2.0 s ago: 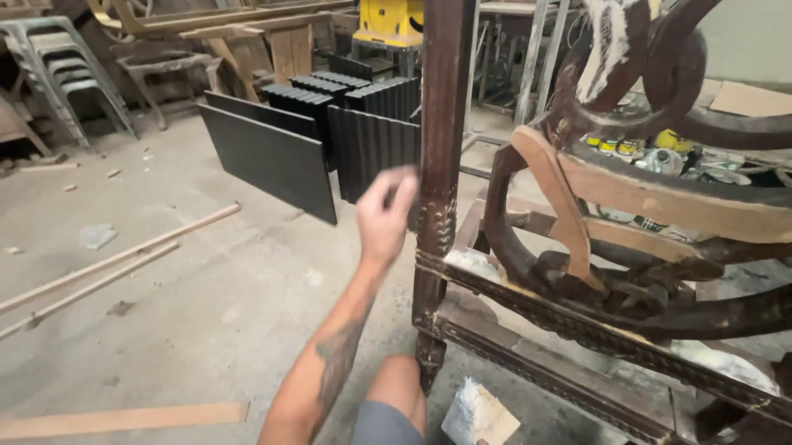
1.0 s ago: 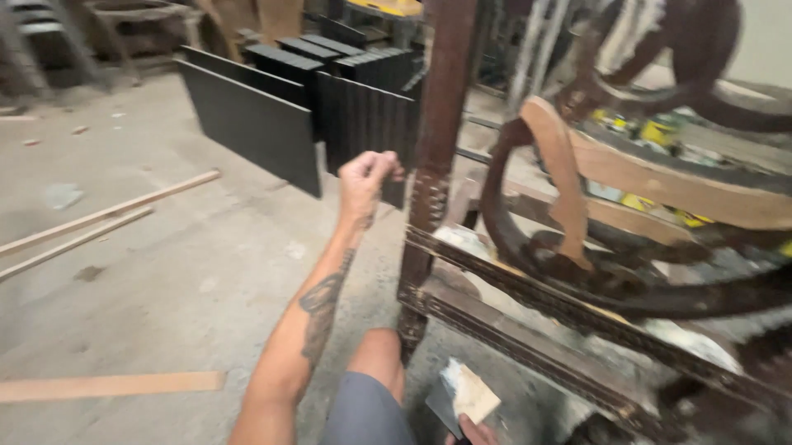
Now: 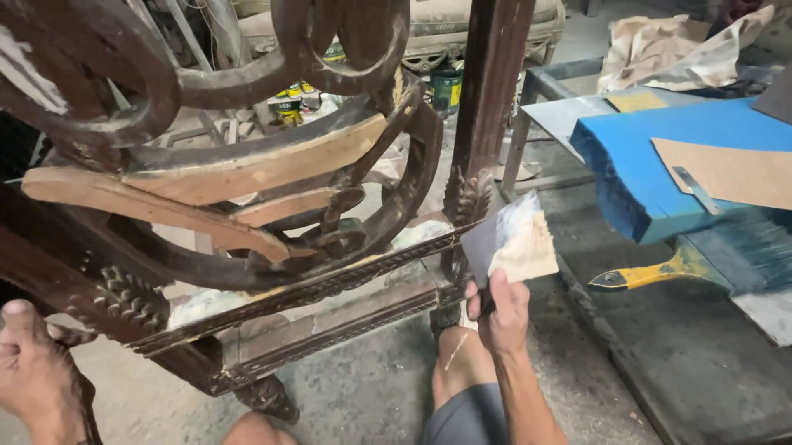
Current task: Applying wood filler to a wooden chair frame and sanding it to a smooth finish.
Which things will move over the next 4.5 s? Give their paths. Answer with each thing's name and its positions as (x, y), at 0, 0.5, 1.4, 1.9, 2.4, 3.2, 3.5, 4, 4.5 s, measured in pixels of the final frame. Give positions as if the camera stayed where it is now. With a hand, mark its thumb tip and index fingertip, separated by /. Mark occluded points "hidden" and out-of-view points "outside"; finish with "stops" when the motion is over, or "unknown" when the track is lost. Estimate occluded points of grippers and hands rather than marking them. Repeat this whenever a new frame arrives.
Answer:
carved dark wooden chair frame: (278, 208) (278, 208) (295, 218) (247, 226) (267, 234) (217, 255) stops
flat scraper heaped with beige filler: (511, 242) (487, 193) (601, 156) (533, 177) (479, 194) (329, 372) (187, 409) (83, 441) (114, 444)
flat metal scraper with black grip: (463, 340) (487, 296) (530, 217) hidden hidden outside outside outside outside
left hand: (18, 303)/(59, 333) (21, 303)/(45, 316) (110, 304)/(82, 295) outside/(66, 264) outside/(88, 247) (37, 384)/(38, 376) (152, 444)/outside outside/(84, 436) outside
right hand: (499, 271)/(468, 304) (515, 168)/(508, 183) (576, 171)/(548, 147) unknown

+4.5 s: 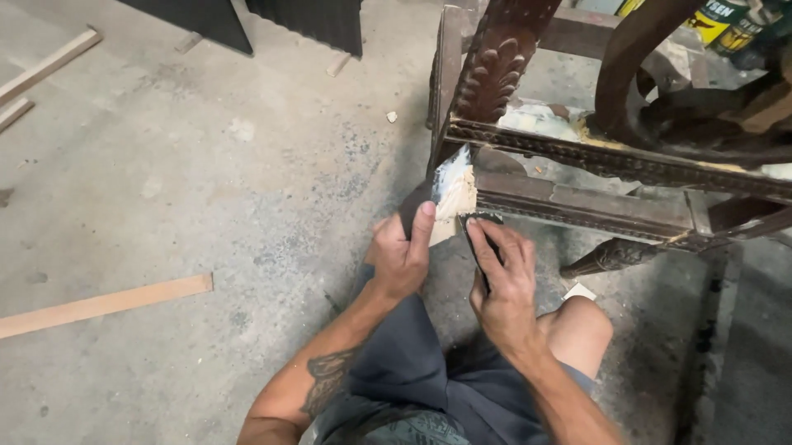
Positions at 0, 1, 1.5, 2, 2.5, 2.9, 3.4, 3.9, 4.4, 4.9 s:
flat scraper heaped with beige filler: (443, 200) outside outside outside outside outside outside outside outside outside
flat metal scraper with black grip: (478, 241) (519, 217) (526, 110) (531, 76) (533, 89) (527, 139) (543, 119) (516, 78) (520, 91) (568, 108)
left hand: (425, 207)/(422, 244) outside outside outside outside outside outside outside outside outside
right hand: (484, 256)/(467, 229) (579, 219)/(518, 194) (480, 118)/(528, 67) (486, 82)/(532, 30) (493, 98)/(538, 46) (511, 147)/(546, 101) (500, 127)/(558, 72) (475, 85)/(516, 32) (483, 101)/(521, 47) (509, 127)/(531, 62)

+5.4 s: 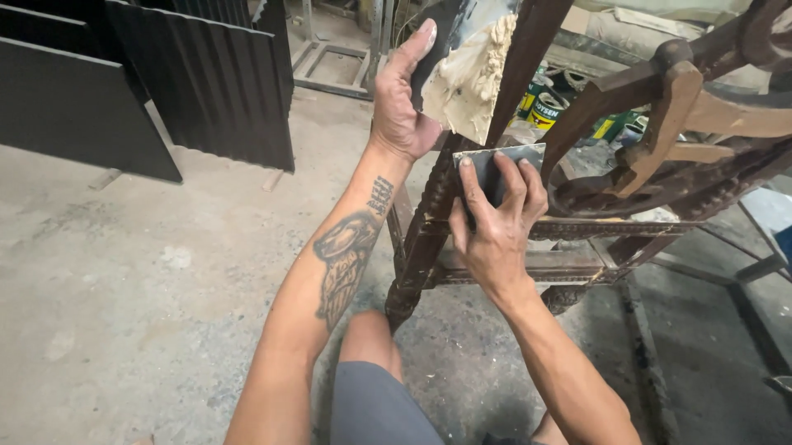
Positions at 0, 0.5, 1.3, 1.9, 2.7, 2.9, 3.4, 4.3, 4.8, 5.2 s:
flat scraper heaped with beige filler: (465, 72) (465, 74) (465, 75) (403, 195) (425, 208) (414, 136) (484, 75) (493, 75) (484, 78) (486, 70)
flat metal scraper with black grip: (495, 177) (493, 178) (487, 200) (510, 262) (476, 272) (502, 232) (492, 196) (492, 205) (512, 225) (542, 238)
left hand: (452, 76)/(431, 27) (447, 72)/(432, 29) (426, 49)/(440, 31) (377, 191)/(380, 171) (403, 214)/(391, 189) (376, 126)/(374, 104) (451, 55)/(416, 58) (447, 62)/(447, 43) (453, 59)/(456, 36) (453, 51)/(461, 35)
right hand: (463, 197)/(462, 165) (461, 202)/(459, 166) (460, 211)/(475, 176) (496, 275)/(498, 235) (462, 285)/(459, 248) (473, 250)/(494, 213) (459, 199)/(489, 173) (464, 214)/(491, 182) (494, 225)/(516, 190) (532, 234)/(538, 200)

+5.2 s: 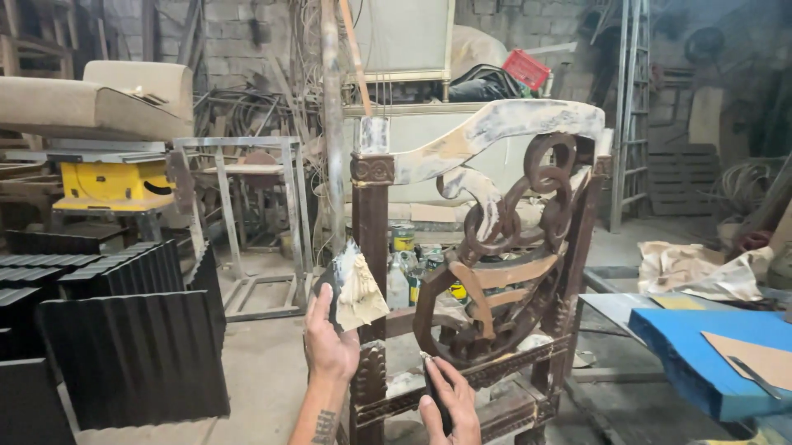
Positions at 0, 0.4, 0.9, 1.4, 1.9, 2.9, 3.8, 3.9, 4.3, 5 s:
flat scraper heaped with beige filler: (353, 289) (352, 286) (358, 283) (357, 281) (359, 285) (357, 289) (343, 306) (342, 305) (315, 305) (299, 323)
flat metal scraper with black grip: (436, 389) (487, 320) (506, 174) (504, 178) (502, 179) (503, 229) (419, 317) (424, 313) (423, 308) (389, 355)
left hand: (328, 286)/(332, 275) (332, 287)/(316, 289) (331, 287)/(336, 275) (332, 286)/(335, 277) (332, 284)/(334, 273) (332, 284)/(338, 277) (313, 310)/(299, 315) (305, 315)/(289, 324) (283, 323)/(283, 304) (265, 328)/(281, 311)
right hand: (424, 389)/(424, 360) (459, 333)/(475, 296) (477, 198)/(479, 165) (479, 204)/(480, 167) (477, 201)/(478, 165) (475, 254)/(476, 214) (408, 339)/(403, 300) (414, 338)/(410, 297) (418, 320)/(407, 283) (402, 388)/(374, 345)

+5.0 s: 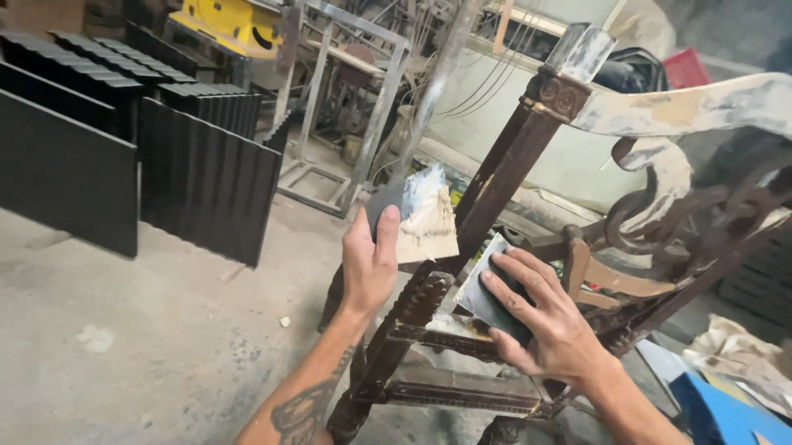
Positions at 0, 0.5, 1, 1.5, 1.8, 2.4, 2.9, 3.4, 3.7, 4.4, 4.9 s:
flat scraper heaped with beige filler: (416, 219) (422, 236) (430, 246) (436, 254) (417, 234) (428, 223) stops
flat metal scraper with black grip: (495, 293) (469, 310) (450, 314) (453, 322) (496, 287) (515, 200) (514, 200) (514, 200) (516, 209) (548, 193) (504, 212)
left hand: (390, 207)/(398, 200) (401, 223)/(414, 219) (405, 261)/(404, 233) (407, 264)/(415, 242) (374, 248)/(388, 243) (402, 228)/(418, 219) (399, 229)/(412, 221) (400, 230)/(411, 221) (398, 231)/(409, 223) stops
right hand: (493, 329)/(486, 277) (478, 353)/(460, 295) (447, 352)/(452, 292) (453, 359)/(450, 297) (482, 329)/(493, 271) (509, 237)/(507, 187) (508, 234)/(506, 186) (509, 236)/(508, 190) (509, 247)/(506, 202) (523, 214)/(533, 168) (499, 258)/(498, 210)

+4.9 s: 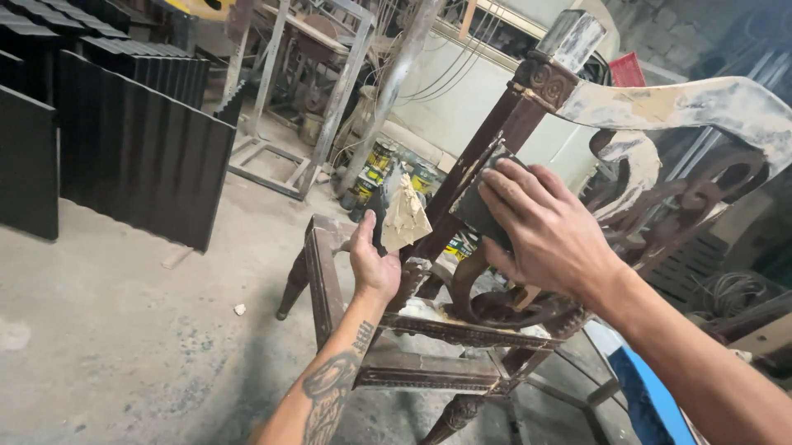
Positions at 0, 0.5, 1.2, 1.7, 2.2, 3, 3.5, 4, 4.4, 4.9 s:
flat scraper heaped with beige filler: (398, 210) (398, 216) (390, 246) (319, 284) (420, 89) outside (698, 9) (670, 62) (670, 32) (647, 55)
flat metal scraper with black grip: (486, 195) (485, 190) (467, 273) (397, 293) (502, 141) (720, 40) (586, 164) (523, 140) (491, 142) (476, 136)
left hand: (369, 212)/(378, 205) (367, 215)/(377, 205) (349, 244)/(351, 235) (295, 279)/(289, 261) (429, 86)/(416, 145) outside outside/(641, 14) (665, 13)/(646, 51) outside/(681, 29) (677, 4)/(638, 51)
right hand: (480, 242)/(481, 193) (481, 234)/(488, 184) (508, 332)/(487, 284) (401, 334)/(382, 301) (511, 144)/(461, 124) (751, 31)/(657, 26) (624, 145)/(565, 183) (523, 129)/(524, 146) (484, 130)/(507, 158) (467, 118)/(495, 150)

